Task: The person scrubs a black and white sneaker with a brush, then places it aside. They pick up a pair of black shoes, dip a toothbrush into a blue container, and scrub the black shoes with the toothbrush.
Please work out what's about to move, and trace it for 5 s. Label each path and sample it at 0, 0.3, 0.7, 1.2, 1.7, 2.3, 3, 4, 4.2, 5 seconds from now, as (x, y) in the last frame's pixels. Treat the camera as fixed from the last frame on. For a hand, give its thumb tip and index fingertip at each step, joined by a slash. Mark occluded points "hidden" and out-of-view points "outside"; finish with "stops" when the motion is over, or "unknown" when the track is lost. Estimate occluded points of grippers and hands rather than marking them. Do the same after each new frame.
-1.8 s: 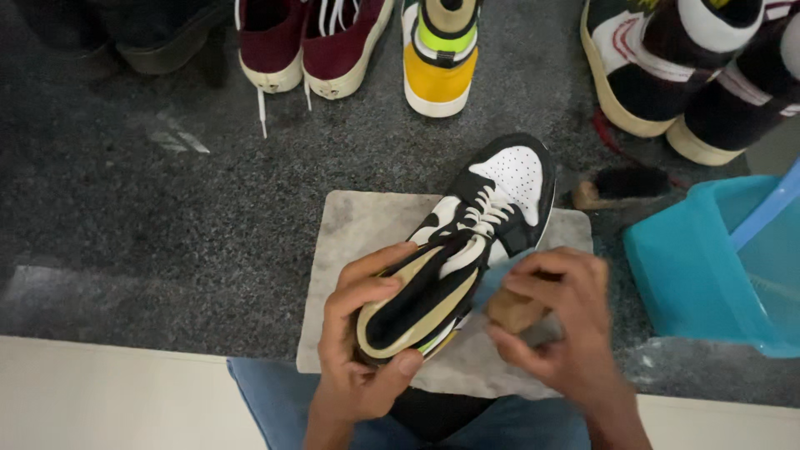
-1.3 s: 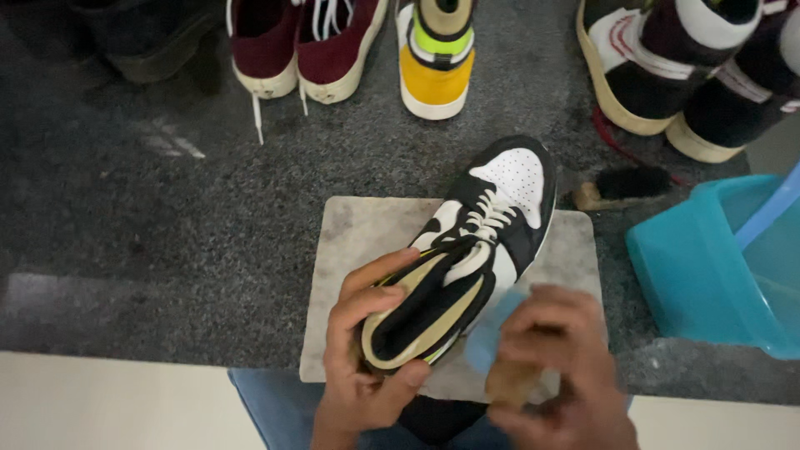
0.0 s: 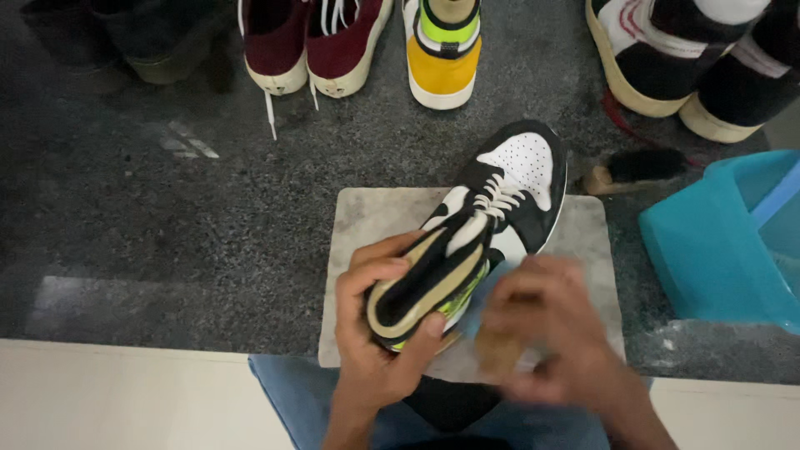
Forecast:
black and white high-top sneaker with neon collar: (472, 234) (475, 233) (458, 233) (462, 231) (478, 237) (482, 235) (483, 237) (449, 265) (455, 256) (475, 243)
wooden brush with blue bristles: (494, 331) (515, 326) (528, 274) (485, 324) (553, 324) (533, 265) (547, 263) (529, 287) (486, 348) (508, 340)
left hand: (435, 319)/(402, 268) (442, 325)/(411, 269) (408, 286)/(382, 248) (403, 291)/(365, 243) (439, 322)/(403, 261) (447, 331)/(415, 268) (449, 328)/(417, 265) (395, 299)/(396, 265) (422, 297)/(427, 249) (485, 252)/(467, 199)
right hand: (488, 376)/(486, 324) (493, 369)/(502, 314) (508, 299)/(520, 259) (468, 381)/(471, 325) (539, 370)/(565, 313) (508, 301)/(529, 266) (520, 284)/(544, 242) (510, 311)/(524, 269) (473, 371)/(482, 358) (485, 383)/(484, 343)

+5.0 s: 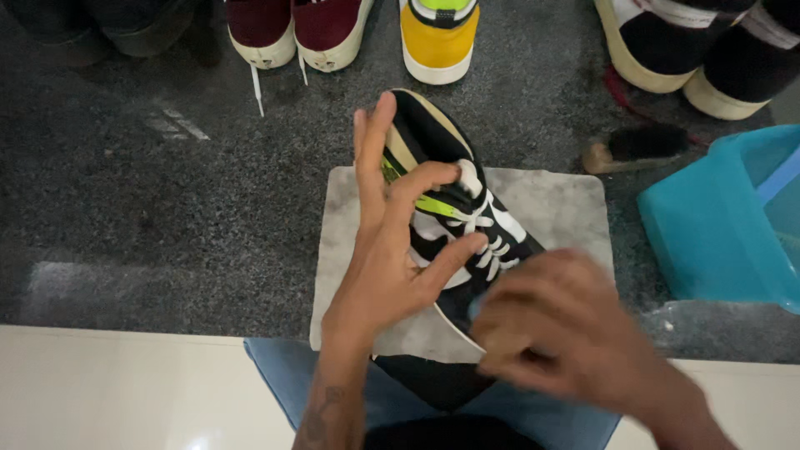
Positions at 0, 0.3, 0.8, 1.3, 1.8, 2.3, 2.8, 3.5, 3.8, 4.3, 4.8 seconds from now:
black and white high-top sneaker with neon collar: (469, 225) (466, 233) (474, 239) (474, 237) (481, 241) (484, 244) (478, 249) (466, 254) (466, 250) (468, 252) (473, 261)
wooden brush with blue bristles: (502, 325) (509, 308) (550, 301) (535, 370) (570, 348) (556, 285) (558, 312) (544, 335) (504, 380) (518, 353) (570, 285)
left hand: (479, 234)/(460, 179) (460, 218)/(453, 181) (496, 241)/(417, 162) (493, 246)/(414, 166) (493, 245)/(414, 165) (491, 243)/(415, 164) (490, 227)/(407, 144) (479, 229)/(413, 141) (473, 228)/(406, 140) (469, 230)/(405, 144) (476, 189)/(402, 122)
right hand: (478, 367)/(477, 327) (491, 338)/(484, 313) (517, 332)/(532, 295) (506, 419)/(502, 365) (538, 381)/(535, 342) (529, 313)/(530, 276) (552, 329)/(535, 288) (516, 366)/(515, 321) (475, 427)/(478, 363) (496, 392)/(489, 341) (555, 309)/(553, 262)

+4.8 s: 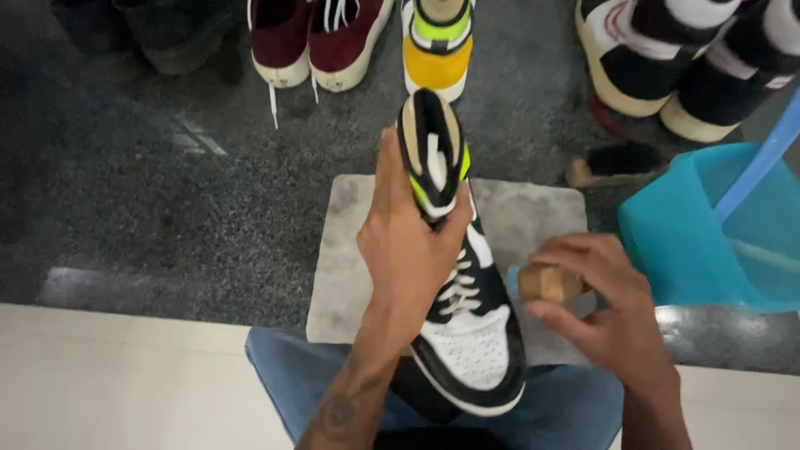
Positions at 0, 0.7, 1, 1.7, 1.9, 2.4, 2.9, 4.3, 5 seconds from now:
black and white high-top sneaker with neon collar: (456, 256) (464, 277) (465, 285) (445, 262) (444, 260) (443, 262) (451, 260) (461, 242) (458, 237)
wooden brush with blue bristles: (545, 281) (530, 271) (535, 276) (475, 308) (518, 257) (506, 267) (532, 273) (519, 299) (475, 301)
left hand: (460, 192)/(394, 130) (490, 236)/(472, 153) (490, 239)/(475, 165) (446, 230)/(442, 167) (422, 230)/(436, 183) (410, 228)/(427, 187) (410, 232)/(421, 198) (420, 248)/(429, 204) (409, 248)/(432, 218)
right hand: (531, 302)/(531, 260) (525, 299)/(526, 256) (522, 301)/(534, 259) (458, 344)/(458, 293) (499, 272)/(514, 233) (507, 280)/(510, 239) (589, 248)/(523, 256) (494, 323)/(500, 318) (465, 341)/(461, 306)

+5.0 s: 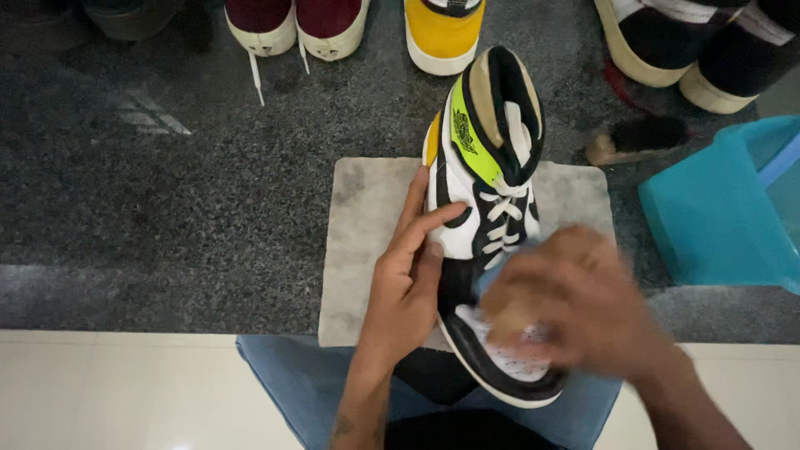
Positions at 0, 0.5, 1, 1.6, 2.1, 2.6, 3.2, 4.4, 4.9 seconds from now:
black and white high-top sneaker with neon collar: (492, 228) (505, 237) (529, 187) (488, 230) (463, 211) (515, 195) (508, 185) (491, 241) (479, 244)
wooden brush with blue bristles: (510, 297) (600, 279) (680, 282) (507, 294) (586, 223) (571, 289) (547, 276) (563, 286) (588, 267)
left hand: (436, 240)/(463, 207) (479, 176)/(523, 110) (532, 163)/(472, 173) (454, 276)/(410, 213) (408, 255)/(373, 222) (480, 326)/(460, 238) (457, 315)/(448, 238) (396, 236)/(375, 184) (386, 258)/(359, 198)
right hand: (501, 341)/(495, 303) (638, 298)/(599, 250) (721, 311)/(696, 245) (494, 330)/(506, 267) (553, 230)/(587, 196) (586, 355)/(580, 264) (541, 329)/(553, 264) (536, 326)/(561, 266) (619, 295)/(594, 239)

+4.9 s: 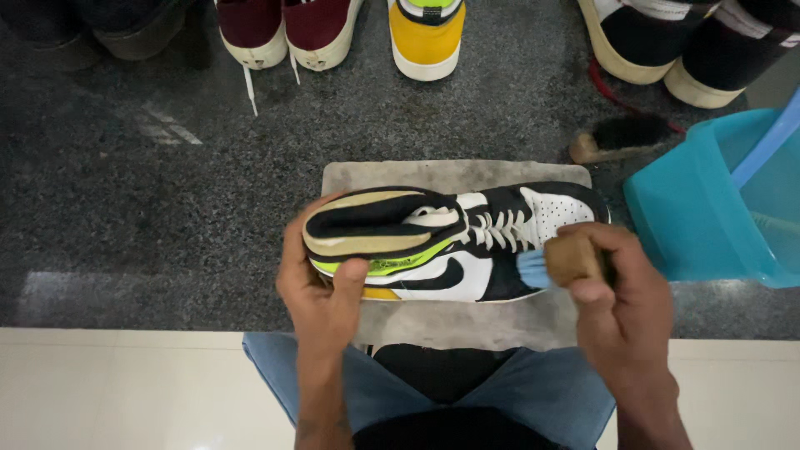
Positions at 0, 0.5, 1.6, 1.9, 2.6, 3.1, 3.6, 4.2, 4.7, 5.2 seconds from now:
black and white high-top sneaker with neon collar: (450, 243) (448, 247) (475, 227) (491, 282) (475, 279) (447, 288) (450, 285) (439, 288) (443, 278) (443, 279)
wooden brush with blue bristles: (561, 261) (554, 230) (604, 239) (541, 246) (527, 235) (541, 269) (536, 306) (522, 302) (518, 280) (519, 281)
left hand: (358, 258)/(336, 202) (381, 260)/(333, 192) (445, 209)/(398, 190) (473, 221)/(463, 178) (461, 235)/(433, 181) (458, 263)/(450, 193) (460, 264)/(452, 187) stops
right hand: (586, 288)/(571, 234) (591, 261)/(570, 197) (631, 266)/(612, 206) (568, 260)/(547, 225) (548, 256)/(531, 210) (560, 289)/(536, 242) (549, 360)/(521, 293) (502, 355)/(524, 293) (513, 327)/(522, 246) (505, 336)/(500, 277)

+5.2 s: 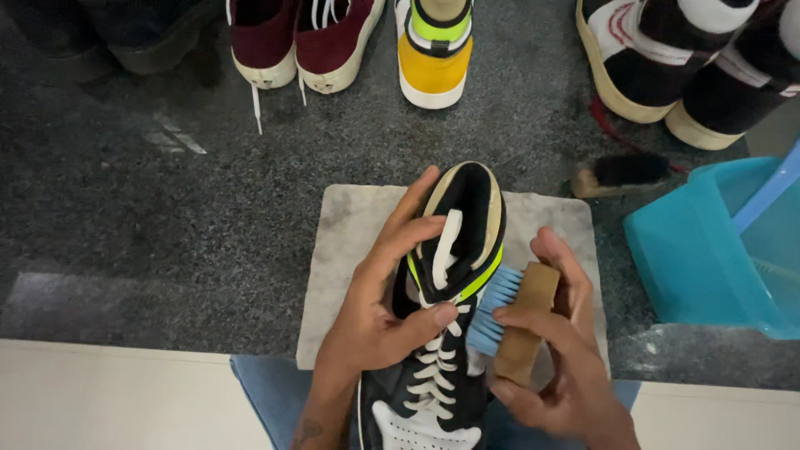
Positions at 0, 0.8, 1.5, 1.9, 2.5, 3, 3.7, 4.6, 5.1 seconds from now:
black and white high-top sneaker with neon collar: (438, 318) (447, 316) (457, 318) (443, 315) (443, 323) (453, 314) (459, 312) (473, 304) (468, 297)
wooden brush with blue bristles: (515, 319) (528, 316) (523, 305) (530, 312) (524, 312) (540, 271) (528, 263) (550, 315) (551, 313)
left hand: (451, 301)/(446, 221) (487, 303)/(459, 227) (454, 302)/(455, 217) (449, 306)/(447, 222) (475, 304)/(455, 229) (474, 298)/(456, 225) (473, 297)/(456, 223) (497, 249)/(472, 220) (518, 270)/(482, 227)
right hand: (499, 377)/(496, 313) (514, 370)/(538, 276) (508, 374)/(568, 260) (520, 376)/(551, 271) (512, 375)/(565, 267) (522, 327)/(577, 228) (513, 319)/(574, 210) (544, 373)/(596, 259) (545, 369)/(596, 259)

